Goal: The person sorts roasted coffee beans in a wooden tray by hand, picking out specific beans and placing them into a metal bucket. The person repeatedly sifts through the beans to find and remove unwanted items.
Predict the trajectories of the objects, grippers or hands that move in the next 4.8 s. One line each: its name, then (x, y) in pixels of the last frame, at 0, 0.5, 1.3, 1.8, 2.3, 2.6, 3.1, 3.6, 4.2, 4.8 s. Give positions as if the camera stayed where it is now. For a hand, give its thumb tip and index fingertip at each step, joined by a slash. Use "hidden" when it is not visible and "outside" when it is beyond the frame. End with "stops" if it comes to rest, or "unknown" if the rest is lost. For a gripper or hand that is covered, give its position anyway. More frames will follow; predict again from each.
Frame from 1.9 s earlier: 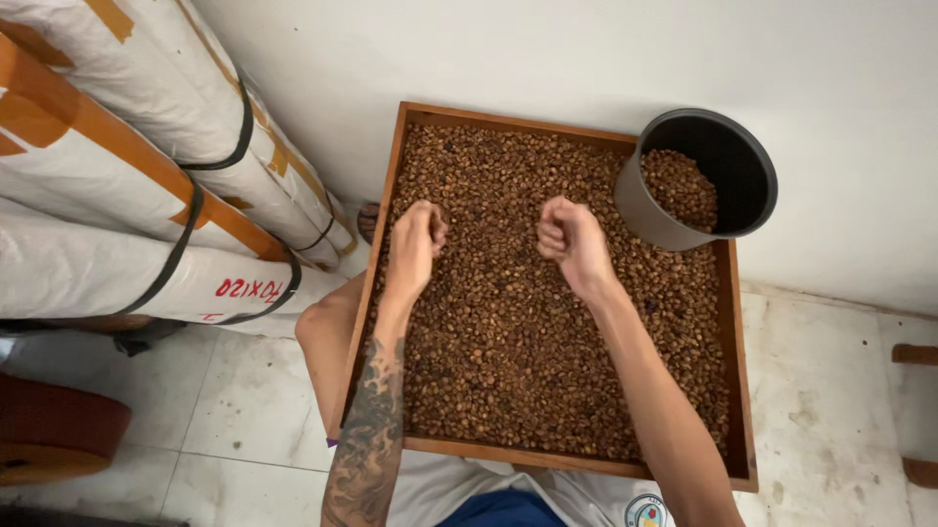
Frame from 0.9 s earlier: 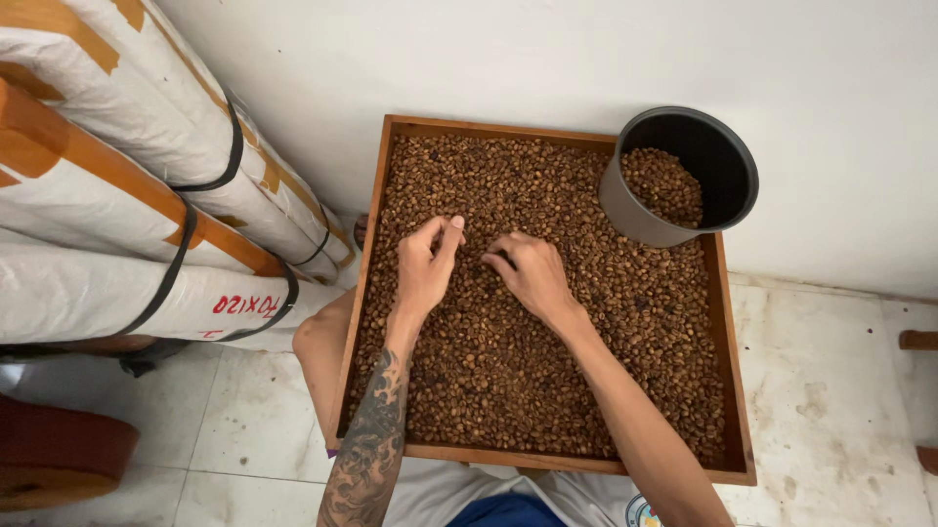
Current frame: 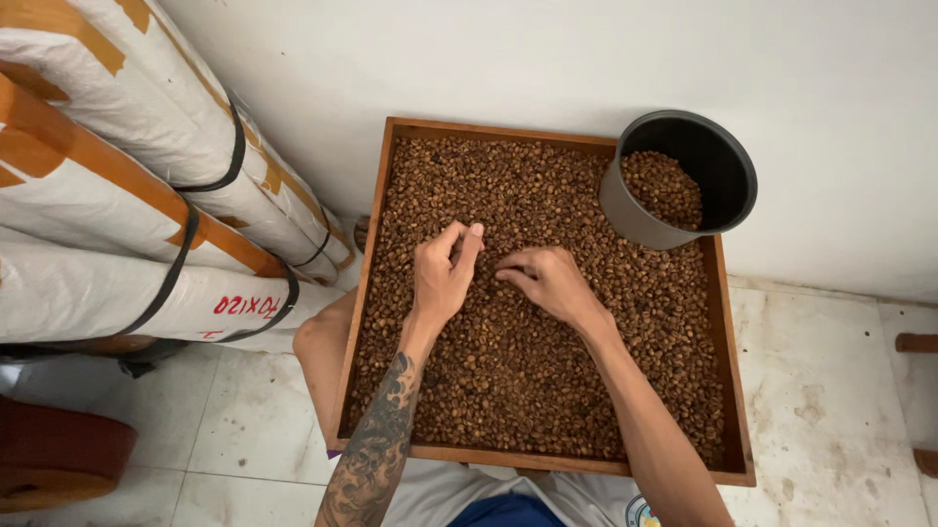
left hand: (476, 226)/(483, 252) (478, 227)/(484, 254) (549, 295)/(539, 275) (505, 246)/(512, 249) (504, 243)/(510, 247) (498, 240)/(506, 247) (473, 229)/(486, 238) (460, 223)/(476, 231) (444, 218)/(461, 228) (459, 224)/(469, 235)
right hand: (501, 273)/(493, 267) (497, 279)/(490, 268) (509, 220)/(481, 256) (685, 115)/(675, 159) (723, 154)/(708, 167) (635, 315)/(660, 274) (472, 367)/(476, 302) (543, 305)/(557, 251) (474, 388)/(464, 331) (557, 319)/(564, 278)

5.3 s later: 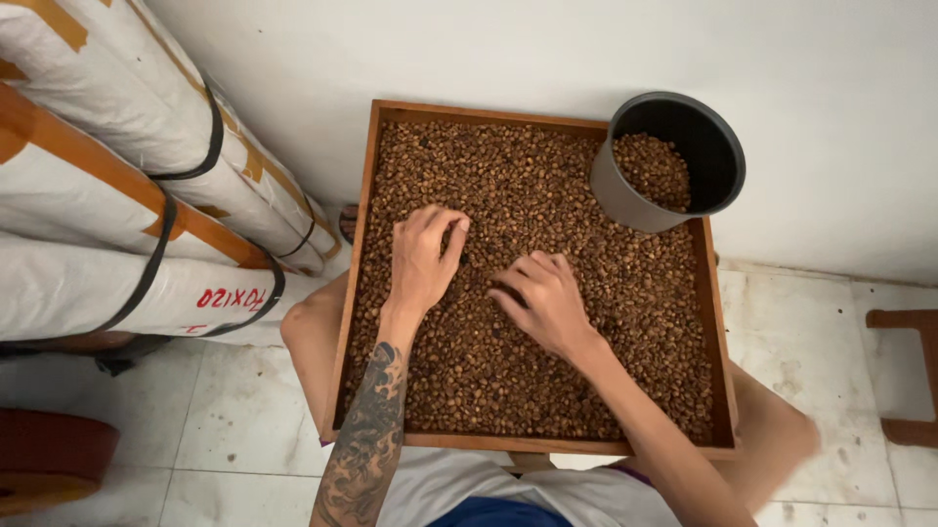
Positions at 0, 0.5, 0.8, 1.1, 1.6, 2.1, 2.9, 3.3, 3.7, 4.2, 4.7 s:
left hand: (462, 221)/(466, 223) (487, 245)/(484, 233) (488, 251)/(486, 247) (479, 225)/(476, 223) (472, 223)/(475, 230) (466, 223)/(469, 234) (474, 230)/(471, 235) (443, 210)/(453, 237) (492, 240)/(487, 225) (447, 218)/(457, 228) (458, 222)/(457, 234)
right hand: (492, 292)/(497, 280) (521, 249)/(516, 247) (523, 238)/(518, 229) (504, 246)/(502, 242) (497, 258)/(496, 245) (538, 225)/(523, 234) (522, 233)/(514, 226) (504, 215)/(500, 212) (535, 226)/(528, 227) (508, 237)/(503, 226) (487, 266)/(506, 275)

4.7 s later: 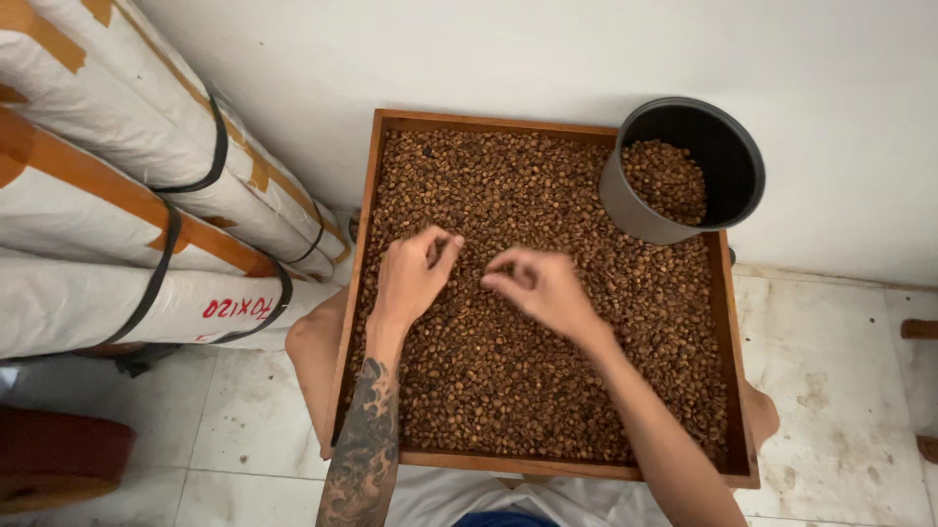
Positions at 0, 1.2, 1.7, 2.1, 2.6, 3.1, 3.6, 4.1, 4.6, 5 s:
left hand: (456, 239)/(456, 251) (459, 252)/(447, 240) (409, 234)/(431, 249) (470, 260)/(469, 252) (428, 230)/(445, 254) (447, 231)/(453, 259) (448, 232)/(453, 258) (445, 235)/(450, 254) (443, 234)/(447, 248) (456, 227)/(453, 214)
right hand: (486, 285)/(506, 294) (524, 253)/(511, 253) (478, 274)/(475, 269) (548, 234)/(529, 244) (504, 273)/(505, 272) (492, 298)/(488, 289) (485, 305)/(479, 288) (522, 272)/(509, 268) (482, 296)/(478, 284) (543, 234)/(540, 256)

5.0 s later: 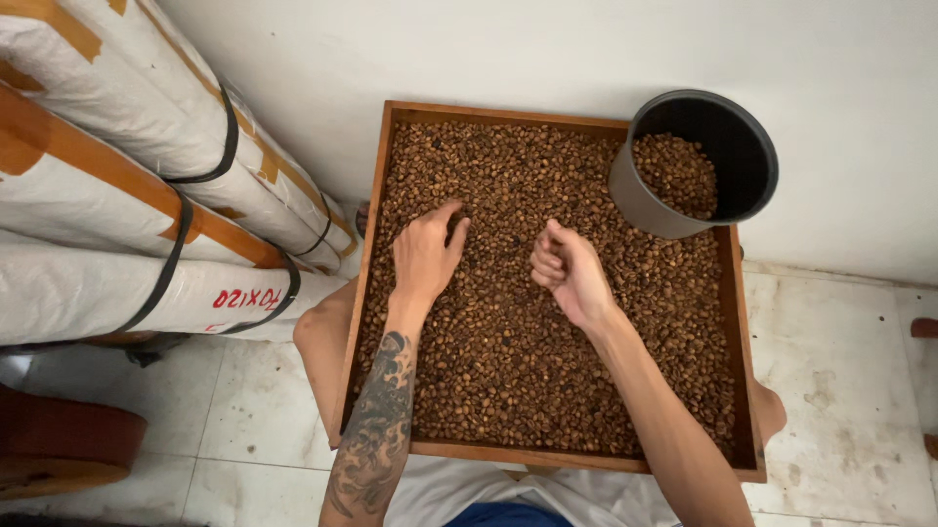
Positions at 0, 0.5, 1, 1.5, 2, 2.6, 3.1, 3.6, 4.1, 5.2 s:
small handful of coffee beans: (561, 261) (534, 283) (585, 254) (711, 162) hidden hidden hidden hidden hidden hidden
left hand: (464, 219)/(460, 205) (462, 228)/(476, 244) (509, 244)/(524, 253) (498, 226)/(483, 205) (547, 200)/(501, 155) (644, 259)/(628, 212) (618, 222)/(603, 193) (644, 261)/(630, 203) (646, 356)/(643, 292) (407, 203)/(399, 163)
right hand: (550, 226)/(547, 248) (538, 227)/(500, 269) (572, 204)/(578, 241) (760, 67)/(710, 90) (759, 237)/(709, 238) (750, 242)/(701, 246) (733, 240)/(690, 244) (719, 242)/(685, 245) (707, 243)/(672, 249) (421, 353)/(409, 290)

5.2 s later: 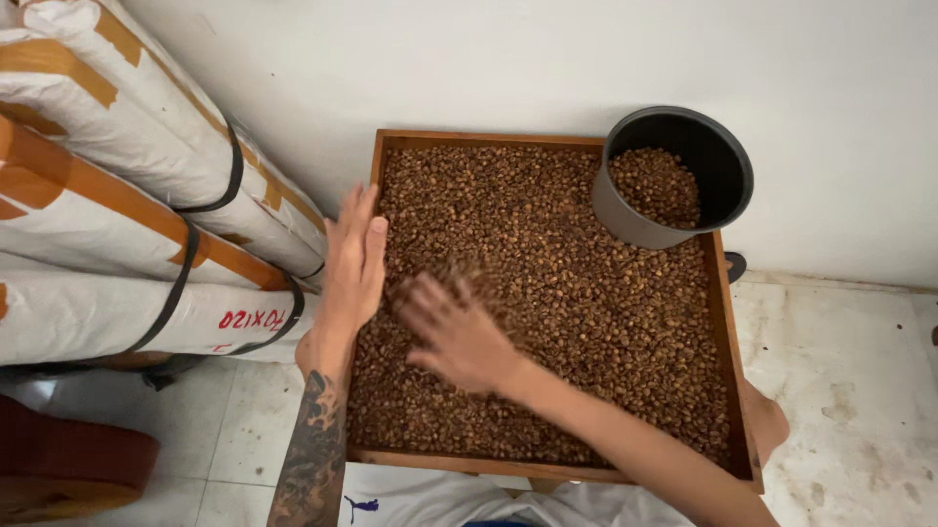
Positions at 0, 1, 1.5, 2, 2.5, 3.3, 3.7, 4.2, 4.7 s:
left hand: (378, 218)/(374, 183) (617, 367)/(620, 295) (474, 320)/(462, 256) (498, 246)/(476, 199) (505, 260)/(501, 240) (526, 262)/(528, 259) (492, 231)/(493, 234) (494, 260)/(495, 261) (473, 252)/(488, 261)
right hand: (402, 361)/(390, 301) (637, 338)/(657, 290) (501, 303)/(526, 239) (444, 394)/(439, 324) (548, 266)/(550, 254) (557, 253)/(552, 240) (542, 239)/(545, 243) (527, 294)/(522, 286) (525, 268)/(526, 264)

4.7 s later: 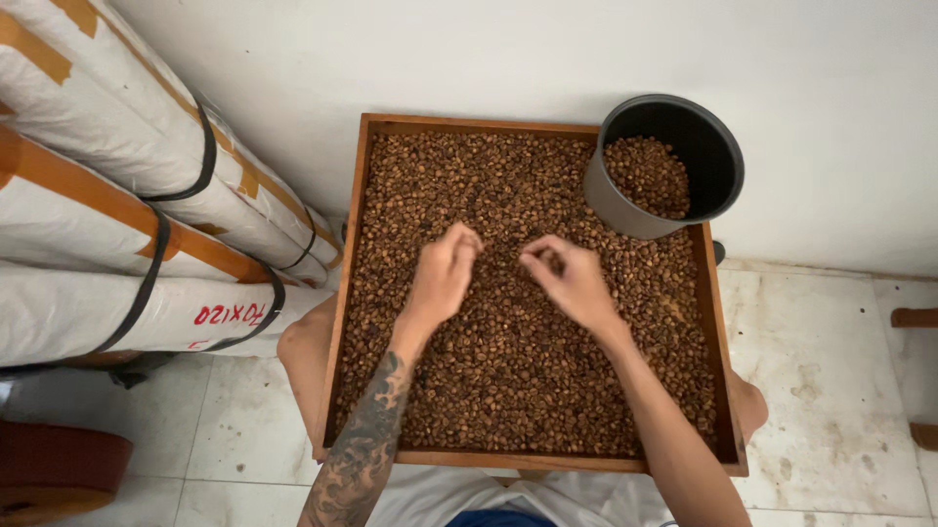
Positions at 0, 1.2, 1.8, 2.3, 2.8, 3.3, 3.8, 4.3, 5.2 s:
left hand: (468, 244)/(482, 253) (426, 221)/(448, 243) (447, 230)/(448, 246) (457, 245)/(460, 246) (447, 237)/(449, 230) (425, 225)/(440, 233) (457, 240)/(454, 236) (406, 222)/(428, 238) (425, 223)/(430, 238)
right hand: (521, 260)/(521, 256) (525, 248)/(514, 249) (479, 307)/(488, 298) (509, 269)/(507, 269) (472, 256)/(489, 264) (489, 243)/(487, 234) (526, 219)/(512, 226) (468, 248)/(463, 236) (470, 269)/(470, 267)

